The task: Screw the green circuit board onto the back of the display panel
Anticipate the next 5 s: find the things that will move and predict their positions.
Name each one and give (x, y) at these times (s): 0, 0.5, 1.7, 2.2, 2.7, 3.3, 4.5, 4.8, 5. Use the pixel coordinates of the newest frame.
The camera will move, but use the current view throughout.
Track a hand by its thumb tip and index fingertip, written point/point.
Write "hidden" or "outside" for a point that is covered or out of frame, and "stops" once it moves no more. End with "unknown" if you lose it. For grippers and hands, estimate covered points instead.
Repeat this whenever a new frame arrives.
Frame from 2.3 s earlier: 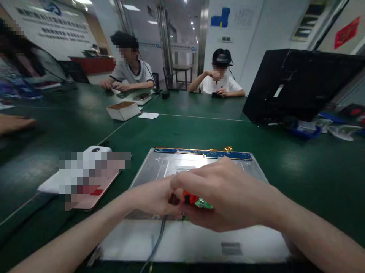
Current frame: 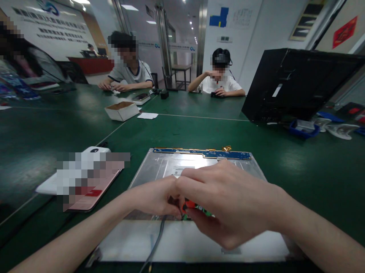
right hand: (191, 215)/(181, 207) (189, 216)/(181, 205) (193, 218)/(182, 208) (180, 214)/(183, 203) (181, 211)/(182, 201) (180, 216)/(181, 203) (181, 212)/(181, 201) (196, 214)/(180, 206) (186, 208)/(180, 202)

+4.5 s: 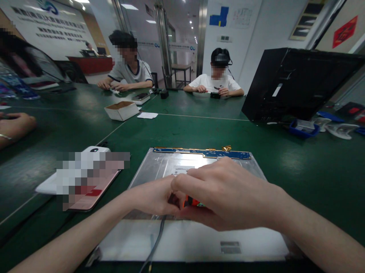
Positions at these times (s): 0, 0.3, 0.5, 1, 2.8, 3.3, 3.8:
right hand: (181, 211)/(181, 200) (196, 213)/(180, 205) (186, 207)/(180, 201) (193, 211)/(180, 203) (192, 211)/(181, 202) (191, 212)/(182, 204) (190, 216)/(184, 209)

